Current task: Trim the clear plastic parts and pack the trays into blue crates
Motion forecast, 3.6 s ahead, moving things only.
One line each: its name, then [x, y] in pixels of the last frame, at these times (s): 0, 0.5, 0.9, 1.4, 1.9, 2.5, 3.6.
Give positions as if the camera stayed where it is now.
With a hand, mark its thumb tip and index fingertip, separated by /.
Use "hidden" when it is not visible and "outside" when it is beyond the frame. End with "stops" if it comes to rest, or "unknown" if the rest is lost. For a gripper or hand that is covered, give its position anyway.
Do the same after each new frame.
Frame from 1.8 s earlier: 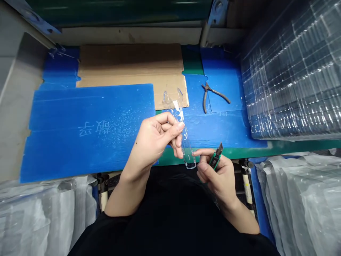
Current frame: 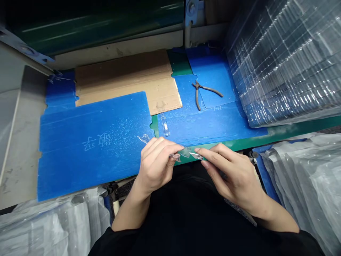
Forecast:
green utility knife: [204, 159] [207, 147] [199, 152] [195, 159] [195, 160] [207, 151] [207, 164]
clear forked plastic part: [169, 151] [170, 153] [179, 153] [181, 157] [182, 158] [166, 142] [173, 150]
left hand: [177, 155]/[183, 151] [181, 160]/[187, 157] [174, 153]/[186, 160] [177, 155]/[187, 164] [176, 157]/[185, 166] [157, 134]/[157, 127] [188, 161]/[184, 155]
right hand: [205, 160]/[195, 150] [208, 151]/[200, 143] [203, 159]/[190, 145] [199, 164]/[186, 146] [198, 167]/[187, 146] [190, 152]/[194, 146] [208, 169]/[202, 160]

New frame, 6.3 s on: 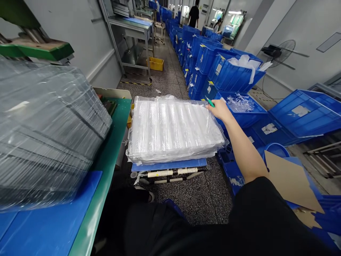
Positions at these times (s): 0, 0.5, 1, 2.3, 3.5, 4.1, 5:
green utility knife: [210, 103] [164, 146] outside hidden hidden hidden hidden

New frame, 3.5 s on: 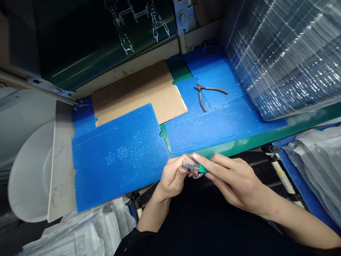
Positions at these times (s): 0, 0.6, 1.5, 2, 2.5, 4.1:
green utility knife: [202, 169] [207, 172] [229, 158] [233, 156] [232, 161] hidden
clear forked plastic part: [189, 167] [189, 169] [194, 165] [199, 166] [198, 159] outside
left hand: [184, 170]/[196, 174] [186, 174]/[197, 177] [193, 156]/[199, 144] [194, 151]/[195, 134] [194, 145]/[194, 132] outside
right hand: [209, 172]/[193, 155] [212, 176]/[196, 159] [212, 160]/[205, 151] [217, 158]/[212, 144] [222, 161]/[217, 148] unknown

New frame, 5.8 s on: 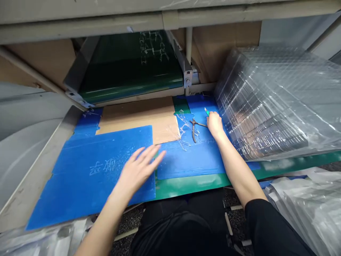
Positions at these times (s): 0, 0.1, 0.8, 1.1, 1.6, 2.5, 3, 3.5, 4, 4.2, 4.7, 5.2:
green utility knife: [208, 112] [208, 115] [212, 119] stops
metal cutting pliers: [196, 127] [196, 127] [197, 129] [201, 161] [177, 183] [179, 183] [181, 177] [197, 197] [201, 198] [196, 178] [186, 182] [188, 183]
clear forked plastic part: [178, 135] [178, 135] [141, 137] [140, 157] [156, 161] [156, 164] [166, 162] [186, 158] stops
clear forked plastic part: [184, 119] [184, 119] [151, 119] [166, 132] [193, 151] [199, 156] [199, 152] [205, 158] [208, 149] [182, 144] [174, 162] [177, 163]
clear zigzag plastic runner: [182, 128] [182, 128] [148, 129] [159, 150] [177, 159] [181, 163] [187, 158] [195, 160] [199, 157] [194, 142] [190, 160] [193, 164]
left hand: [148, 163]/[164, 153] [169, 148]/[184, 143] [144, 139]/[154, 132] [142, 147]/[159, 145] [159, 150]/[175, 152] [160, 152]/[177, 157] [170, 149]/[179, 153] [177, 142]/[173, 137] [199, 153]/[196, 150] [188, 144]/[180, 149] [178, 163]/[173, 168] [181, 165]/[176, 171]
right hand: [206, 117]/[208, 116] [204, 117]/[208, 114] [193, 133]/[199, 127] [195, 170]/[191, 168] [173, 194]/[175, 195] [176, 193]/[177, 196] [176, 185]/[179, 189] [192, 204]/[196, 210] [197, 208]/[198, 210] [192, 188]/[193, 189] [181, 192]/[182, 192] [183, 194]/[184, 195]

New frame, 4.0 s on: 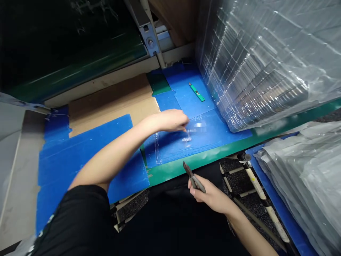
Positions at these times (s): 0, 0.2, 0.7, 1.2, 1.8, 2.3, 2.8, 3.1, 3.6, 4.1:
green utility knife: [197, 92] [197, 92] [197, 92] [197, 92] [197, 92] [197, 92] [197, 92] [197, 92] [198, 98] [194, 107]
metal cutting pliers: [193, 178] [185, 161] [171, 168] [174, 168] [189, 158] [208, 170] [177, 136] [168, 100] stops
clear forked plastic part: [157, 147] [157, 147] [157, 147] [157, 147] [157, 147] [157, 147] [157, 147] [142, 149] [96, 173] [24, 217]
clear forked plastic part: [195, 127] [162, 129] [155, 151] [159, 151] [155, 148] [153, 146] stops
clear zigzag plastic runner: [186, 139] [177, 124] [174, 145] [178, 148] [185, 135] [187, 131] hidden hidden hidden hidden
left hand: [185, 134]/[180, 132] [167, 128]/[162, 135] [158, 151]/[157, 157] [162, 152]/[161, 158] unknown
right hand: [189, 189]/[191, 190] [182, 172]/[183, 171] [169, 178]/[172, 177] [171, 180]/[174, 179] [183, 165]/[187, 168] [202, 180]/[202, 180] [177, 139]/[182, 136] [170, 101]/[177, 97] [196, 101]/[201, 96] [191, 110]/[195, 108]

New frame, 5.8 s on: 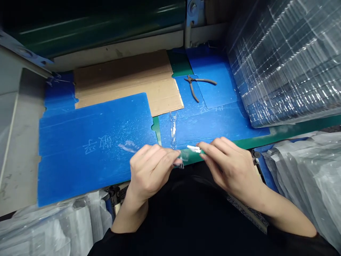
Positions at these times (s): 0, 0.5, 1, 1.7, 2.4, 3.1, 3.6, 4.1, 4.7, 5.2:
green utility knife: [202, 151] [197, 159] [203, 165] [204, 164] [215, 151] [231, 155] [216, 157] [214, 169] [215, 167] [229, 162]
clear forked plastic part: [157, 154] [179, 162] [184, 164] [185, 164] [160, 144] [181, 143] [177, 153] [170, 154] [168, 154] [183, 163]
left hand: [181, 160]/[182, 158] [173, 165]/[186, 167] [184, 165]/[191, 171] [185, 164]/[190, 169] [152, 140]/[163, 140] [199, 156]/[198, 140] [194, 163]/[193, 162] [193, 165]/[187, 161] [193, 166]/[186, 162] [196, 171]/[196, 171]
right hand: [204, 150]/[198, 145] [201, 163]/[188, 152] [206, 167]/[192, 154] [206, 168]/[192, 154] [200, 151]/[198, 140] [209, 151]/[208, 151] [212, 160]/[206, 154] [213, 172]/[206, 163] [213, 170]/[207, 162] [216, 161]/[213, 159]

